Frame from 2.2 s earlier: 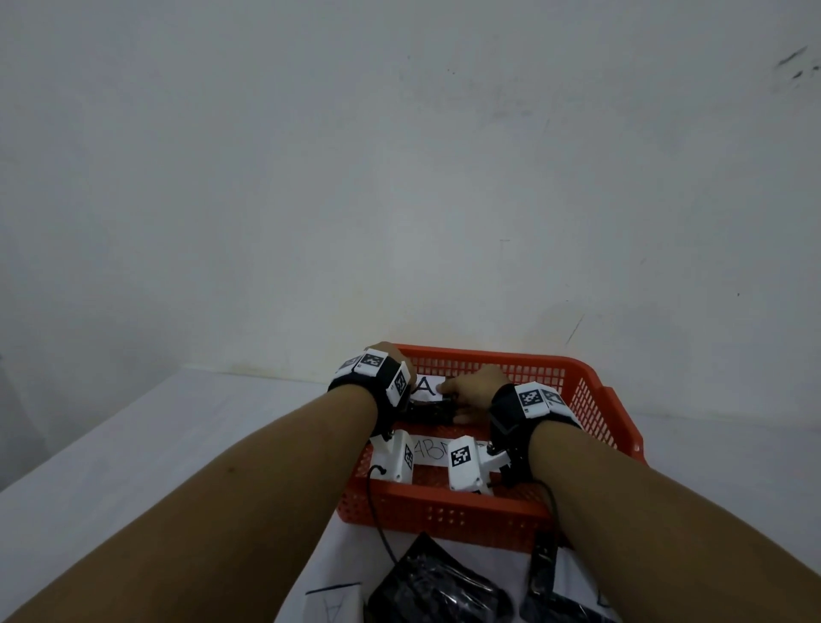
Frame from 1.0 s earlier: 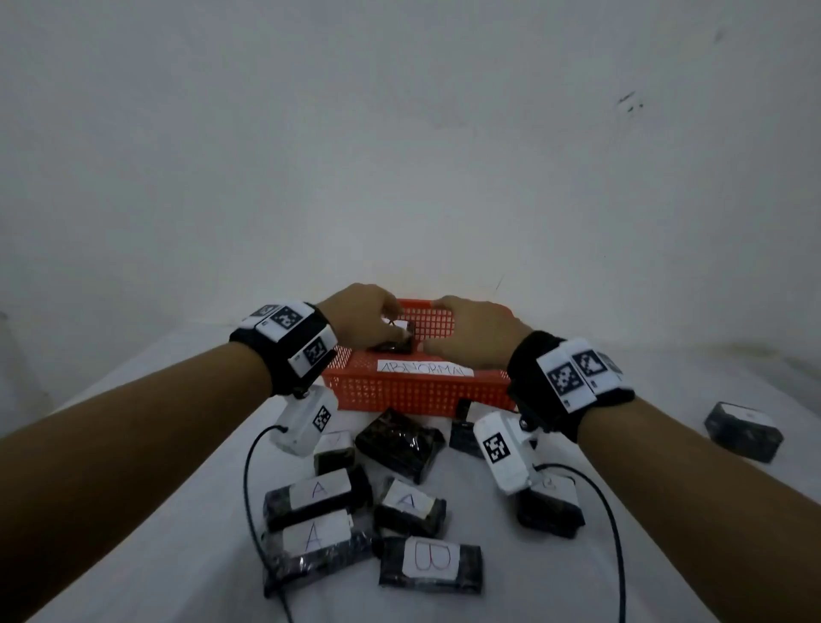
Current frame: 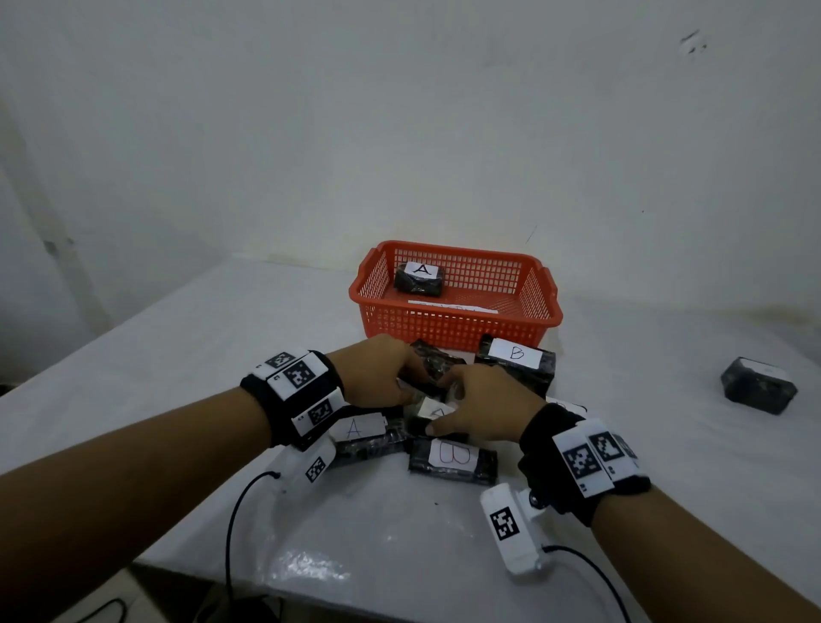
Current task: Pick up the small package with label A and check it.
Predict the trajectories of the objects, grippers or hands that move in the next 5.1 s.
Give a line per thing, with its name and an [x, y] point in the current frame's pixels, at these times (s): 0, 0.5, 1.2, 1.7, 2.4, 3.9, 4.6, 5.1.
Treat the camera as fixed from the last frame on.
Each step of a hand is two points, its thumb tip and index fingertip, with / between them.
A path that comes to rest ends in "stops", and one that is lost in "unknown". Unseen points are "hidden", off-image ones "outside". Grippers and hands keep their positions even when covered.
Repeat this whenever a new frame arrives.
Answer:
small black wrapped package labelled A: [434, 415] [439, 415] [439, 351] [441, 331] [456, 332] [454, 343] [455, 348] [462, 349]
left hand: [416, 395]/[428, 386] [411, 384]/[432, 380] [416, 365]/[422, 350] [425, 342]/[420, 339] [439, 343]/[440, 331] [442, 341]/[445, 327] [445, 348]/[448, 333] [453, 352]/[452, 332]
right hand: [425, 428]/[443, 392] [430, 430]/[443, 397] [440, 368]/[447, 348] [450, 345]/[452, 331] [467, 348]/[465, 327] [471, 345]/[469, 337] [472, 353]/[472, 337] [478, 348]/[480, 333]

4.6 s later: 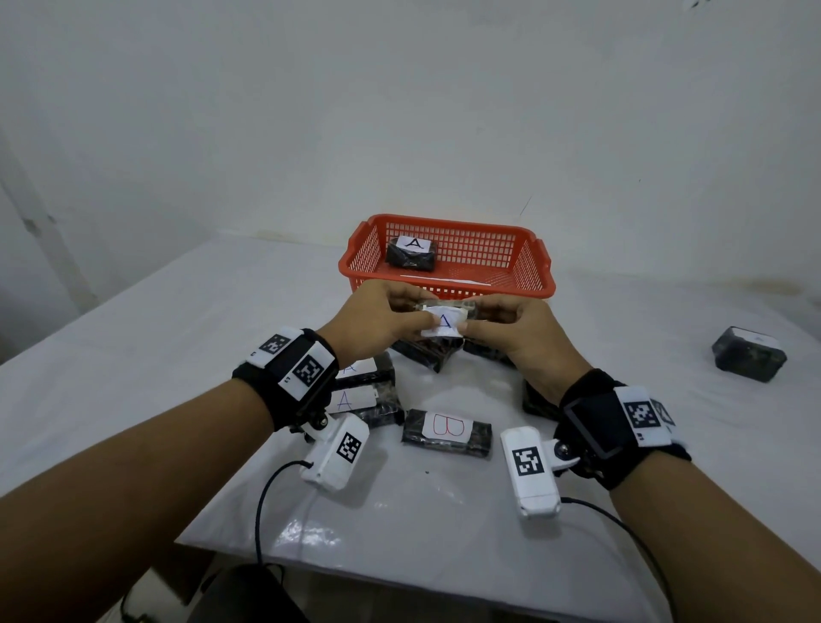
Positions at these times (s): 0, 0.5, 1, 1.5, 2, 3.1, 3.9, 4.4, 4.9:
left hand: [435, 319]/[438, 305] [443, 323]/[442, 304] [443, 309]/[445, 298] [435, 314]/[438, 305] [434, 320]/[436, 303] [438, 318]/[442, 311] [436, 322]/[438, 312] [440, 335]/[440, 310] [443, 341]/[444, 304]
right hand: [462, 324]/[462, 308] [468, 319]/[470, 305] [472, 308]/[469, 304] [466, 325]/[466, 306] [466, 325]/[466, 307] [473, 327]/[468, 313] [469, 332]/[467, 311] [479, 323]/[477, 304] [468, 323]/[463, 317]

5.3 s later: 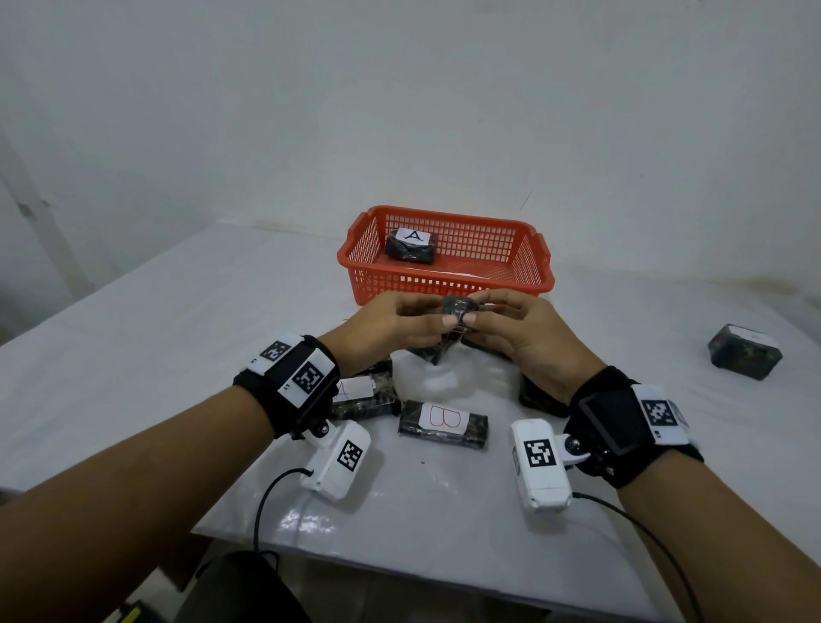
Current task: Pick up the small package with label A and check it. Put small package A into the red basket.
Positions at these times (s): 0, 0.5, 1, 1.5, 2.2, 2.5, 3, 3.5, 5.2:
small black wrapped package labelled A: [458, 313] [457, 317] [460, 319] [457, 318] [468, 324] [467, 318] [464, 316] [464, 318] [470, 205]
left hand: [455, 322]/[460, 304] [454, 311]/[454, 305] [453, 320]/[458, 305] [450, 333]/[451, 302] [457, 343]/[465, 298] [462, 310]/[466, 314] [457, 295]/[465, 302] [455, 305]/[460, 302] [460, 201]/[453, 209]
right hand: [466, 319]/[466, 306] [471, 320]/[469, 303] [466, 327]/[466, 300] [463, 344]/[464, 301] [476, 315]/[469, 318] [475, 312]/[472, 310] [472, 301]/[465, 302] [472, 300]/[462, 302] [474, 203]/[482, 214]

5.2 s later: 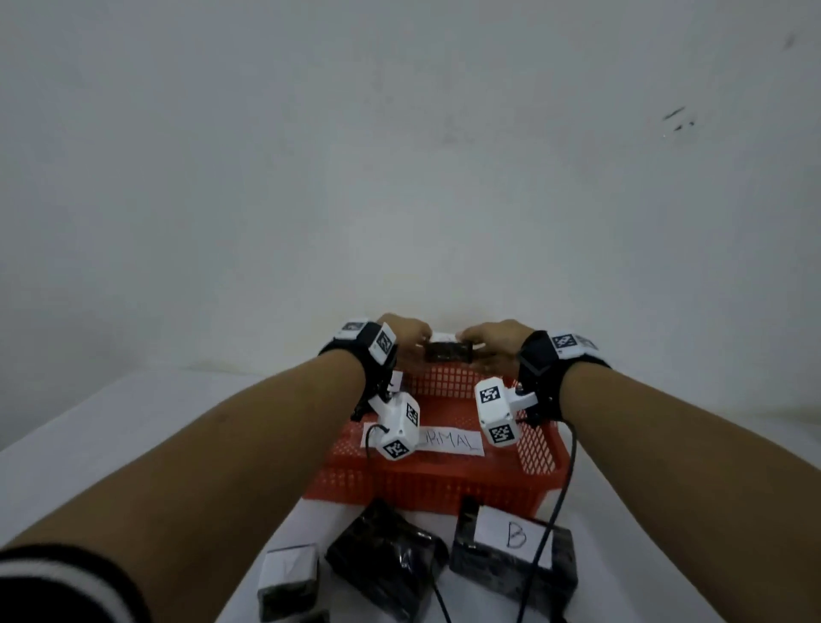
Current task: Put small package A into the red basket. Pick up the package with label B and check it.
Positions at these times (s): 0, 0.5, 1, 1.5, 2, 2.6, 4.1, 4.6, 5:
small black wrapped package labelled A: [448, 348] [442, 374] [433, 390] [429, 394] stops
left hand: [435, 339]/[427, 346] [416, 376]/[420, 371] [418, 367]/[402, 358] [419, 379]/[403, 374] [426, 354]/[421, 356] [452, 361]/[452, 359] [538, 544]/[525, 498] [547, 561]/[533, 524] [542, 573]/[538, 523]
right hand: [453, 341]/[463, 351] [449, 367]/[457, 377] [449, 381]/[456, 388] [435, 388]/[448, 387] [453, 355]/[456, 363] [475, 384]/[482, 340] [559, 563]/[569, 479] [593, 548]/[566, 508] [585, 584]/[569, 507]

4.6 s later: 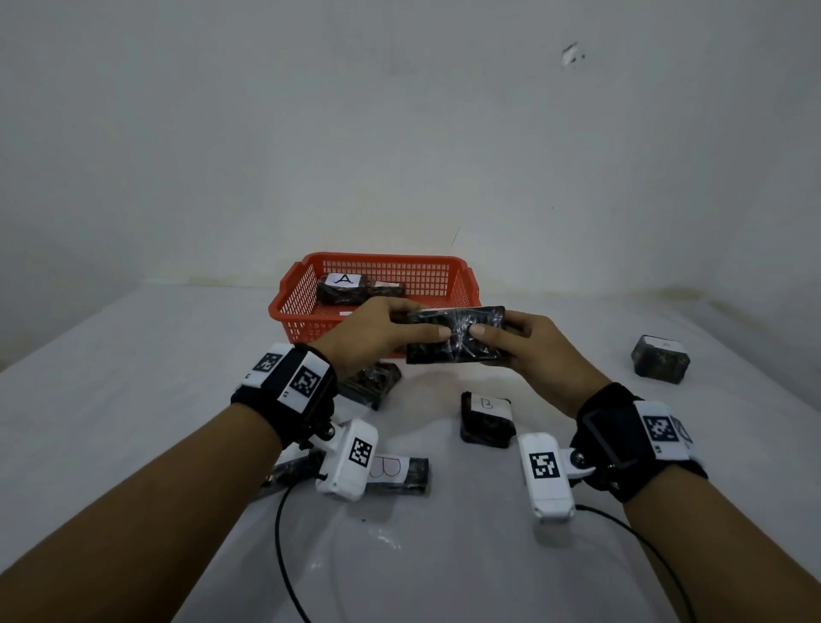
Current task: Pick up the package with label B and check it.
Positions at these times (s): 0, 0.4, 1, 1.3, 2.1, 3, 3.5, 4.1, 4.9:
large black wrapped package labelled B: [455, 334] [455, 325] [461, 330] [459, 340] [460, 346] [461, 344] [457, 345] [461, 350] [457, 354]
left hand: [445, 332]/[444, 325] [442, 336]/[445, 322] [443, 332]/[446, 317] [439, 342]/[443, 319] [443, 362]/[444, 325] [440, 330]/[439, 320] [441, 339]/[436, 322] [438, 374]/[437, 316] [436, 338]/[437, 334]
right hand: [473, 327]/[465, 318] [467, 344]/[466, 316] [467, 339]/[468, 314] [467, 343]/[468, 319] [465, 352]/[473, 325] [474, 335]/[473, 321] [478, 346]/[473, 320] [477, 340]/[468, 335] [459, 354]/[464, 333]

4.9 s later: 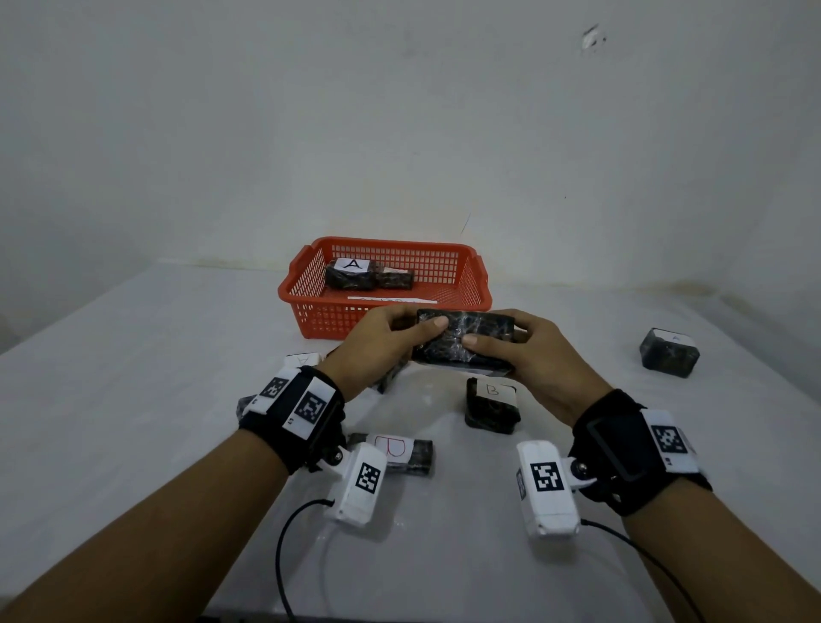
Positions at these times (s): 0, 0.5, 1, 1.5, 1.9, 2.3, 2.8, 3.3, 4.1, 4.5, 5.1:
left hand: [444, 322]/[445, 319] [449, 338]/[446, 328] [449, 346]/[450, 319] [452, 336]/[446, 309] [443, 335]/[444, 317] [444, 342]/[444, 320] [447, 356]/[442, 317] [439, 371]/[440, 321] [447, 346]/[456, 338] [451, 334]/[461, 337] [467, 375]/[451, 306]
right hand: [467, 339]/[472, 319] [480, 334]/[477, 318] [477, 342]/[480, 314] [479, 339]/[481, 321] [482, 330]/[477, 323] [476, 346]/[473, 329] [480, 343]/[481, 319] [507, 328]/[484, 316] [468, 342]/[466, 327] [459, 360]/[463, 331] [481, 340]/[475, 314]

